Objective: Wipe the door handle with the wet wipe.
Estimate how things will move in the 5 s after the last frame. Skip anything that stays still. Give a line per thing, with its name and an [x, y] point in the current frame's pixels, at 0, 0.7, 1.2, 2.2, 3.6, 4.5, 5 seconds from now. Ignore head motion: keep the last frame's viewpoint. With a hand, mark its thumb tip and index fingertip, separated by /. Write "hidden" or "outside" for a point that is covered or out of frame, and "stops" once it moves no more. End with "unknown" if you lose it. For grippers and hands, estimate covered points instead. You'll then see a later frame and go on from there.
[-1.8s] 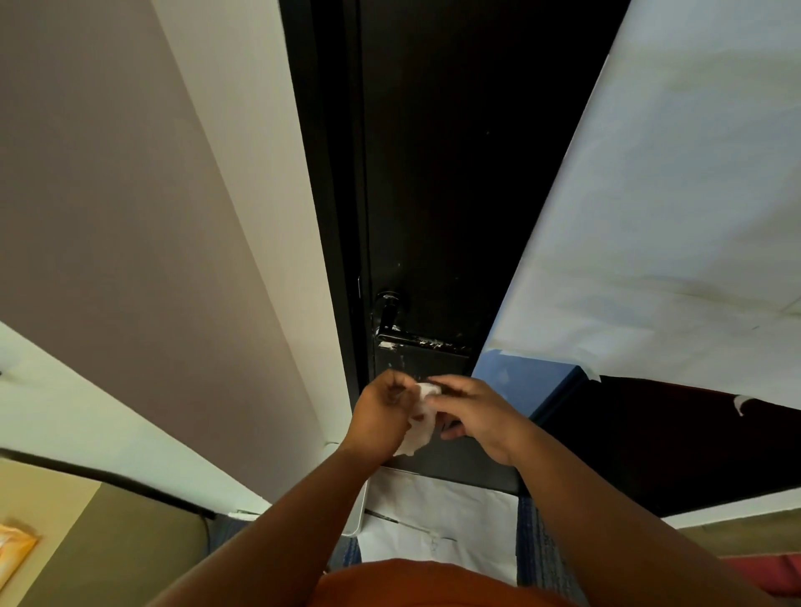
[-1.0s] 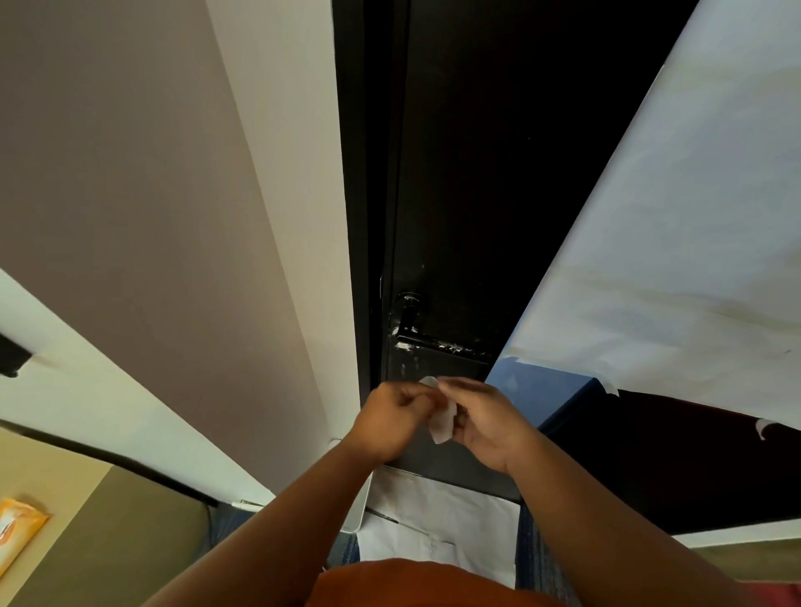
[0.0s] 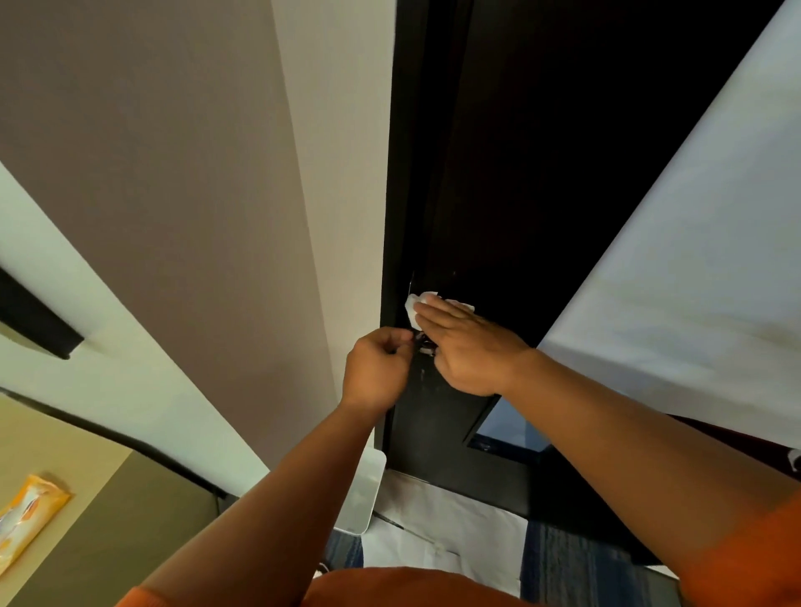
white wet wipe: [423, 308] [468, 339] [436, 326] [537, 392] [495, 392] [443, 373] [435, 358]
left hand: [407, 342]/[413, 333] [398, 342]/[410, 339] [408, 339]/[419, 337] [406, 346]/[417, 345] [430, 387]/[435, 381] [418, 368]/[412, 355] [421, 371]/[422, 351]
right hand: [433, 348]/[418, 304] [479, 355]/[470, 344] [446, 350]/[432, 327] [548, 377]/[544, 366] [496, 404]/[498, 391] [447, 365]/[445, 353] [435, 371]/[434, 351]

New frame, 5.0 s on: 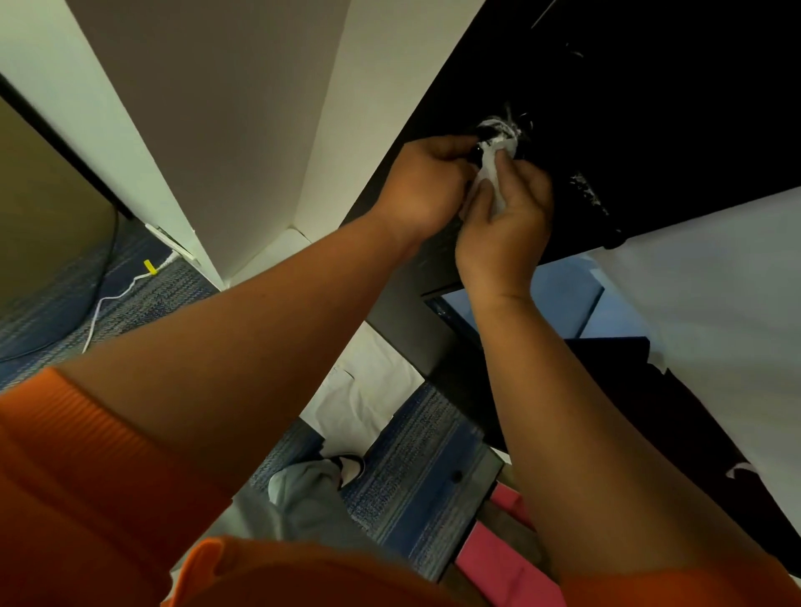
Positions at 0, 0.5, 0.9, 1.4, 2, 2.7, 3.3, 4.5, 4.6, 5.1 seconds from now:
white wet wipe: [493, 168] [482, 190] [484, 174] [482, 171] [460, 247] [453, 187] [492, 148] [473, 174] [471, 185] [477, 153]
left hand: [462, 175]/[476, 151] [461, 174]/[479, 154] [464, 171]/[488, 162] [464, 166]/[481, 160] [447, 214]/[456, 208] [464, 186]/[464, 175] [480, 139]/[489, 148] [455, 157]/[454, 156] [444, 155]/[452, 160] [480, 151]/[482, 150]
right hand: [484, 186]/[495, 160] [492, 193]/[498, 166] [487, 185]/[493, 155] [485, 187]/[491, 156] [471, 247]/[475, 226] [463, 203]/[458, 188] [479, 162]/[467, 169] [484, 157]/[469, 165] [480, 157]/[463, 171] [479, 157]/[461, 167]

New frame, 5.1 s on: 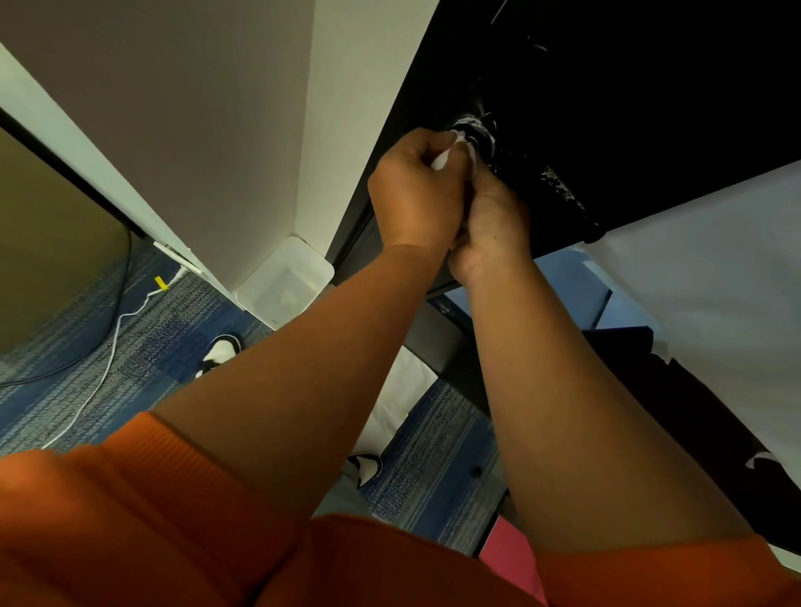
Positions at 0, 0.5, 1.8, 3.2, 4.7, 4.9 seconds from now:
white wet wipe: [452, 153] [452, 176] [467, 148] [470, 175] [439, 243] [425, 229]
left hand: [456, 150]/[457, 149] [438, 156]/[443, 165] [449, 143]/[442, 175] [457, 148]/[449, 172] [436, 203]/[444, 205] [422, 225]/[422, 214]
right hand: [456, 156]/[441, 167] [468, 154]/[457, 163] [457, 170]/[462, 139] [476, 157]/[467, 161] [442, 251]/[447, 243] [434, 229]/[431, 212]

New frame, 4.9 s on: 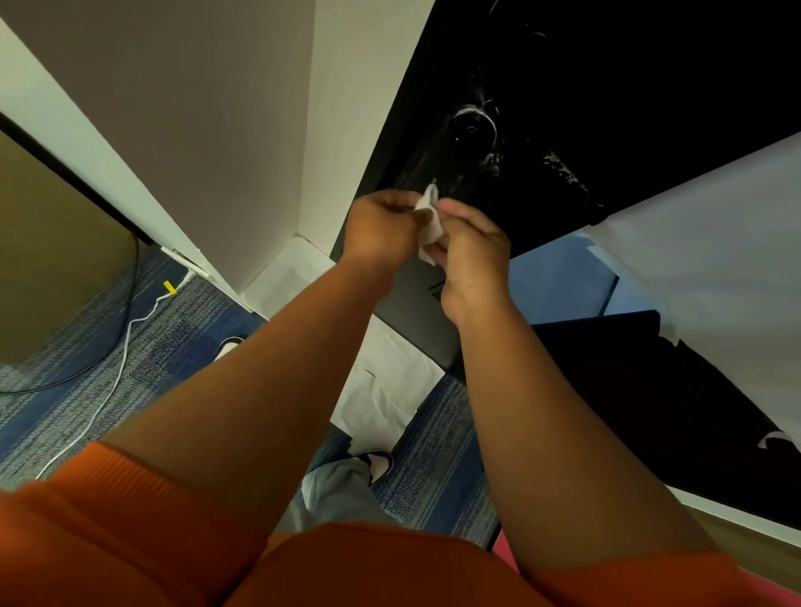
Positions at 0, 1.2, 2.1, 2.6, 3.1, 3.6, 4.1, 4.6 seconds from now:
white wet wipe: [429, 220] [458, 119] [470, 129] [464, 130] [463, 133] [470, 112] [438, 194] [452, 220]
left hand: [426, 217]/[426, 206] [459, 124]/[464, 129] [472, 138]/[473, 144] [468, 128]/[467, 119] [470, 126]/[472, 131] [462, 126]/[469, 133] [428, 182]/[432, 183] [447, 209]/[453, 213]
right hand: [438, 219]/[435, 203] [462, 158]/[440, 156] [462, 172]/[444, 170] [464, 167]/[445, 164] [461, 165]/[446, 160] [465, 163]/[447, 160] [463, 151]/[449, 163] [446, 222]/[448, 205]

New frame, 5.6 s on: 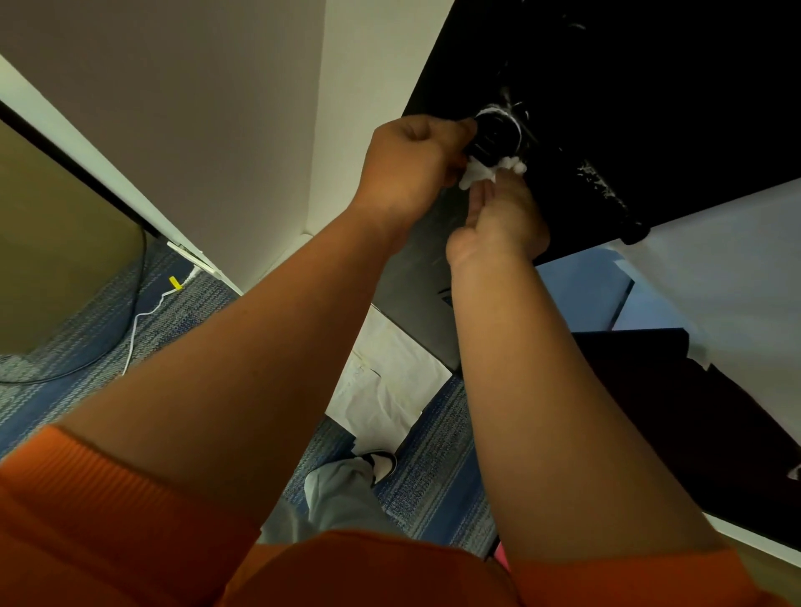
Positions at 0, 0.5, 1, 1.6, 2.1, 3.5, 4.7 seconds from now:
white wet wipe: [489, 170] [499, 112] [480, 102] [490, 129] [470, 168] [436, 160] [491, 101]
left hand: [461, 134]/[465, 158] [480, 149]/[474, 147] [452, 147]/[463, 161] [449, 142]/[458, 132] [451, 189]/[452, 197] [432, 175]/[417, 168] [478, 119]/[487, 111]
right hand: [494, 172]/[489, 169] [505, 160]/[508, 125] [486, 163]/[488, 105] [491, 198]/[510, 129] [467, 194]/[453, 179] [470, 208]/[470, 188] [489, 171]/[480, 158]

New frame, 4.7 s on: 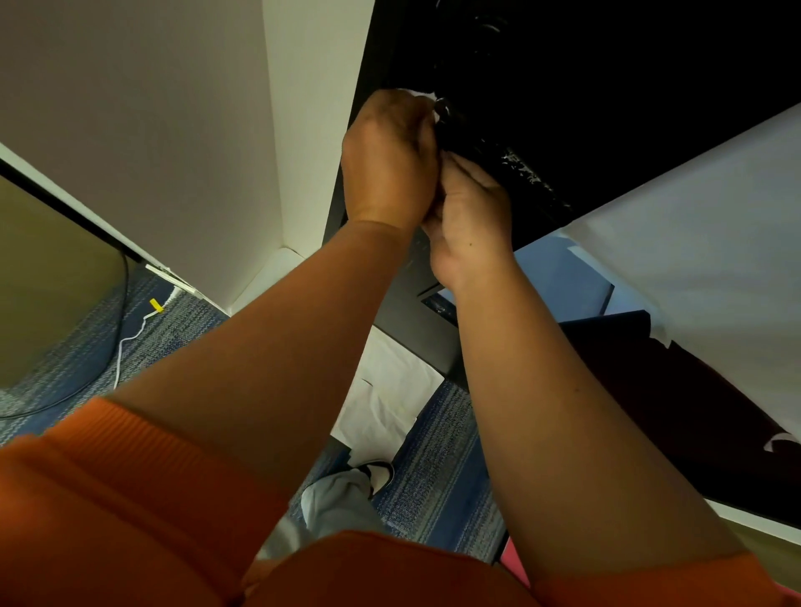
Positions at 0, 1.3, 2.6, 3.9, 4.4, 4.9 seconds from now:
white wet wipe: [427, 101] [421, 87] [412, 93] [423, 168] [417, 118] [435, 212]
left hand: [416, 119]/[426, 111] [426, 121]/[434, 113] [418, 120]/[435, 115] [418, 159]/[419, 148] [406, 127]/[416, 115] [395, 194]/[409, 182]
right hand: [435, 169]/[428, 156] [463, 177]/[447, 167] [537, 193]/[510, 181] [569, 75]/[531, 76] [557, 162]/[533, 151] [438, 222]/[443, 202]

